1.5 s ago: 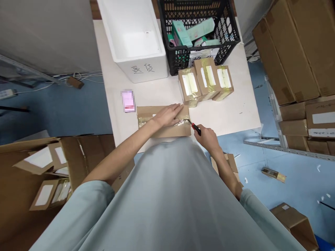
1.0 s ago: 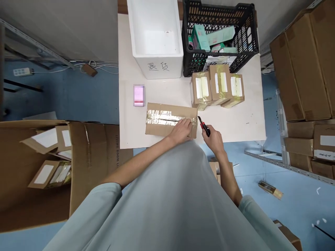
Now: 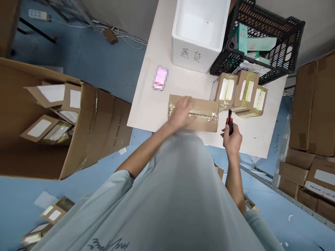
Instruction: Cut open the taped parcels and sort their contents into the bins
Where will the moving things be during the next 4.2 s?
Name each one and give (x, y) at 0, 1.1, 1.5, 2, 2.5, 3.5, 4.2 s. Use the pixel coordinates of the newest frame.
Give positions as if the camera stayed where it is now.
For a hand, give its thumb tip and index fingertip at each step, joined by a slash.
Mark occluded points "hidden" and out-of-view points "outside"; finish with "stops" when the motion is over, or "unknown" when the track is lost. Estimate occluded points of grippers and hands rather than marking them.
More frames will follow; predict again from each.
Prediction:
long cardboard box: (194, 114) (182, 111) (180, 111) (185, 113) (193, 117) stops
red and black utility knife: (230, 123) (166, 113) (165, 118) (164, 124) (195, 126) (189, 129) (217, 130)
left hand: (198, 116)/(197, 101) (171, 101)/(174, 98) (170, 101)/(174, 98) (170, 103)/(173, 100) (170, 115)/(178, 103) (175, 107)/(179, 94) (175, 131)/(161, 110)
right hand: (227, 125)/(225, 123) (165, 123)/(171, 108) (162, 130)/(170, 115) (162, 137)/(168, 125) (195, 131)/(195, 124) (196, 132)/(191, 130) (215, 131)/(219, 129)

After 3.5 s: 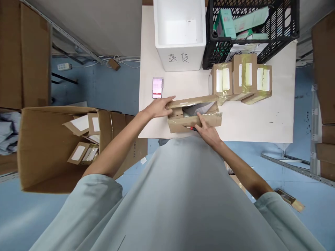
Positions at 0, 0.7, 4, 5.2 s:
long cardboard box: (194, 114) (193, 115) (192, 112) (186, 108)
red and black utility knife: (193, 128) (224, 122) (225, 129) (174, 109)
left hand: (173, 111)/(175, 97) (179, 132)/(163, 116) (170, 113)/(167, 106) (168, 113)/(169, 107)
right hand: (199, 130)/(195, 128) (223, 125)/(226, 121) (221, 109)/(219, 116) (180, 108)/(177, 107)

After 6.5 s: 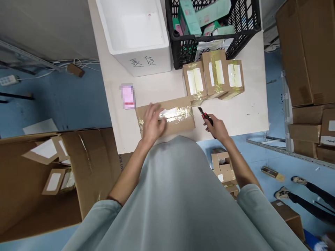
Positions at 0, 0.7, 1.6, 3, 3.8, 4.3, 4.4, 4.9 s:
long cardboard box: (166, 117) (163, 119) (167, 120) (153, 122) (162, 123) (169, 122) stops
red and black utility knife: (206, 117) (203, 103) (129, 149) (62, 127) (55, 142) (170, 128) (188, 124) (200, 121)
left hand: (166, 118)/(166, 110) (186, 113)/(187, 103) (153, 110)/(151, 100) (142, 113)/(146, 110) (141, 114)/(146, 110) (149, 127)/(153, 110) (151, 127)/(154, 108) (150, 121)/(155, 110)
right hand: (205, 120)/(203, 117) (197, 120)/(196, 112) (184, 131)/(182, 120) (134, 138)/(141, 126) (143, 156)/(146, 139) (198, 127)/(200, 115) (204, 124)/(208, 114) (202, 124)/(204, 118)

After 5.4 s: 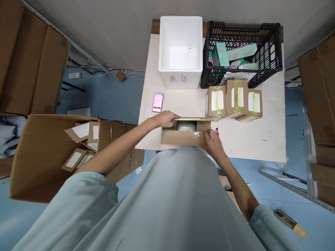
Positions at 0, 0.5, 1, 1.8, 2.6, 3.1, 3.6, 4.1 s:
left hand: (170, 124)/(176, 121) (170, 111)/(173, 108) (182, 135)/(185, 134) (172, 151)/(171, 140) (193, 134)/(196, 130) (195, 132)/(196, 133) (194, 130)/(195, 131) (181, 120)/(183, 122)
right hand: (203, 143)/(202, 133) (210, 142)/(207, 143) (202, 148)/(200, 146) (192, 149)/(193, 137) (208, 146)/(211, 136) (207, 147)/(210, 135) (206, 148)/(209, 134) (203, 149)/(206, 135)

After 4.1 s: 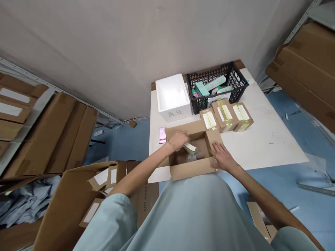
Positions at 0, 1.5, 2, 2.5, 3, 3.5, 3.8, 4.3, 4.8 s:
green book: (188, 147) (189, 123) (190, 122) (194, 116) (194, 117) (192, 124) (190, 135) (167, 90) (176, 98)
left hand: (183, 143)/(185, 144) (173, 135)/(172, 126) (178, 128)/(182, 125) (181, 119)/(165, 100) (174, 125)/(171, 120) (173, 129)/(168, 123) (175, 141)/(171, 128) (154, 98)/(149, 92) (157, 153)/(158, 155)
right hand: (211, 165)/(209, 150) (196, 127)/(194, 118) (196, 126)/(194, 109) (195, 121)/(194, 115) (192, 124)/(192, 117) (193, 127)/(191, 122) (190, 131)/(188, 132) (170, 92)/(173, 93) (220, 136)/(220, 138)

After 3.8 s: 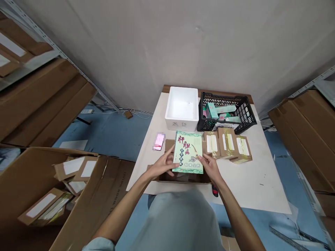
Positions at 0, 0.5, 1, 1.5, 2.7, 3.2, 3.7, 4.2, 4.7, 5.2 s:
long cardboard box: (182, 176) (182, 176) (182, 176) (187, 162) hidden outside hidden hidden hidden hidden
green book: (188, 152) (181, 100) (185, 109) stops
small taped parcel: (211, 144) (211, 144) (211, 144) (211, 144) (211, 144) (211, 144) (211, 144) (211, 143) (190, 159) (190, 160)
left hand: (180, 162)/(177, 144) (171, 109)/(167, 100) (152, 164)/(151, 164) (175, 169)/(168, 155) outside (223, 244)/(225, 238) (206, 167)/(204, 162) (209, 158)/(203, 149) (174, 168)/(170, 160) (178, 179)/(177, 168)
right hand: (198, 156)/(193, 154) (188, 108)/(189, 108) (222, 167)/(220, 167) (202, 172)/(204, 164) unknown

